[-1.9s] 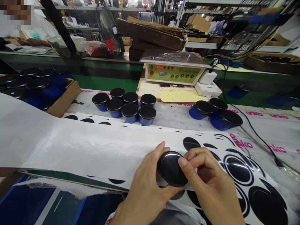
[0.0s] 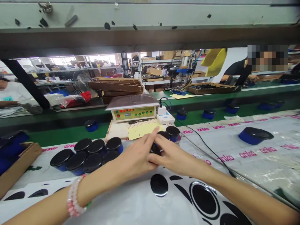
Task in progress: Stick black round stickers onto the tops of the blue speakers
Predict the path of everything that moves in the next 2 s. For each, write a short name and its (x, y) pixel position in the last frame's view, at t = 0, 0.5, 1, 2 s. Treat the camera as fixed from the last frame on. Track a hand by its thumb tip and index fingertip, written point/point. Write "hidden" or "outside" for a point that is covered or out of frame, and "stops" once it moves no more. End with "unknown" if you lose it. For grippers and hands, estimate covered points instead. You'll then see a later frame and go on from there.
blue speaker with black top: (157, 149) (133, 152) (130, 151) (130, 152)
long white backing paper: (131, 206) (131, 206) (131, 206) (98, 211)
left hand: (155, 162)/(157, 126) (136, 154)/(139, 143) (131, 156)/(137, 145) (152, 193)/(155, 166)
right hand: (149, 156)/(145, 141) (176, 140)/(164, 129) (178, 116)/(184, 110) unknown

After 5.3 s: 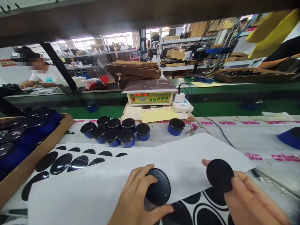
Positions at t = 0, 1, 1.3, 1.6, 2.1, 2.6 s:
blue speaker with black top: (157, 187) (127, 173) (131, 175) (144, 179) (147, 183) (147, 183)
black round sticker: (220, 175) (178, 174) (181, 175) (180, 181) (153, 183) (152, 183)
left hand: (166, 207)/(157, 179) (115, 172)/(117, 177) (118, 174)/(117, 181) (140, 196)/(143, 168) (155, 201)/(140, 160) (156, 202)/(143, 163)
right hand: (221, 182)/(206, 165) (183, 174)/(174, 164) (187, 175)/(177, 166) (189, 179)/(179, 176) (164, 178)/(166, 189) (158, 174)/(166, 189)

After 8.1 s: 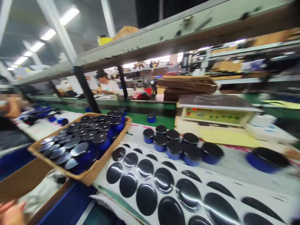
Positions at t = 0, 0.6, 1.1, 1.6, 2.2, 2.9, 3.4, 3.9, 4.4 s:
blue speaker with black top: (212, 153) (205, 153) (210, 153) (217, 152) stops
blue speaker with black top: (267, 160) (267, 160) (267, 160) outside outside outside outside (289, 158) (299, 162)

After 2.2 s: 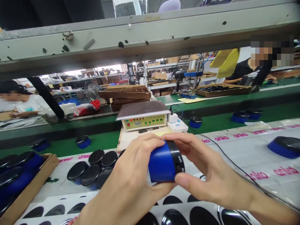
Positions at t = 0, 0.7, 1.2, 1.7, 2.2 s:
blue speaker with black top: (166, 162) (165, 163) (161, 157) (175, 153) (180, 154)
blue speaker with black top: (195, 122) (195, 122) (195, 122) (195, 122) (188, 122)
left hand: (168, 170)/(164, 143) (163, 170)/(168, 150) (160, 161)/(163, 149) (162, 165)/(158, 134) (158, 207)/(164, 209)
right hand: (173, 175)/(165, 138) (175, 171)/(168, 141) (175, 160)/(163, 133) (172, 160)/(164, 146) (185, 122)/(185, 118)

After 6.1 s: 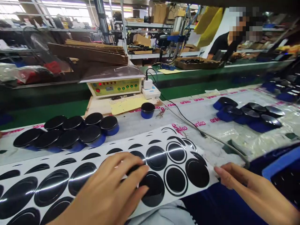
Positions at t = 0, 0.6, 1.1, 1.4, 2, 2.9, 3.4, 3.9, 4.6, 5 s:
sheet of black round stickers: (94, 186) (141, 170) (162, 170) (161, 169) (153, 171) (145, 172) (142, 174) (113, 186) stops
black ring-shaped sticker offcuts: hidden hidden hidden (207, 159) (196, 164) (188, 158) (184, 157) (175, 150) (182, 181) (178, 180)
left hand: (140, 183)/(145, 167) (207, 188)/(202, 174) (232, 194)/(203, 181) (212, 171)/(198, 176) (196, 165)/(197, 159) (188, 159)/(189, 159) (193, 160)/(189, 157) (169, 156)/(171, 156) (179, 176)/(184, 168) (170, 164)/(178, 167)

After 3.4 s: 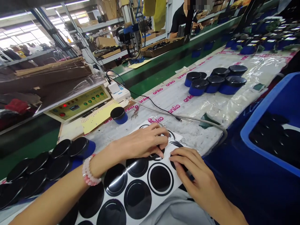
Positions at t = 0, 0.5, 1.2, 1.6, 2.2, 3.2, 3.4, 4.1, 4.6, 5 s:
sheet of black round stickers: (123, 187) (92, 215) stops
black ring-shaped sticker offcuts: (156, 153) (148, 149) (162, 177) (159, 178) (135, 164) (130, 216) (143, 201) (101, 208) (116, 181) hidden
left hand: (165, 153)/(161, 151) (142, 158)/(146, 156) (159, 173)/(163, 163) (148, 165)/(158, 164) (132, 158)/(138, 151) (122, 192)/(137, 183) (128, 188)/(148, 174) (94, 188)/(107, 181) (117, 170)/(122, 169) outside
right hand: (178, 162)/(168, 157) (176, 164)/(162, 152) (174, 163)/(162, 151) (174, 162)/(161, 151) (166, 163)/(156, 152) (151, 161)/(148, 149) (151, 161)/(148, 149) (140, 172)/(132, 160) (133, 176)/(127, 166) (131, 174)/(126, 157)

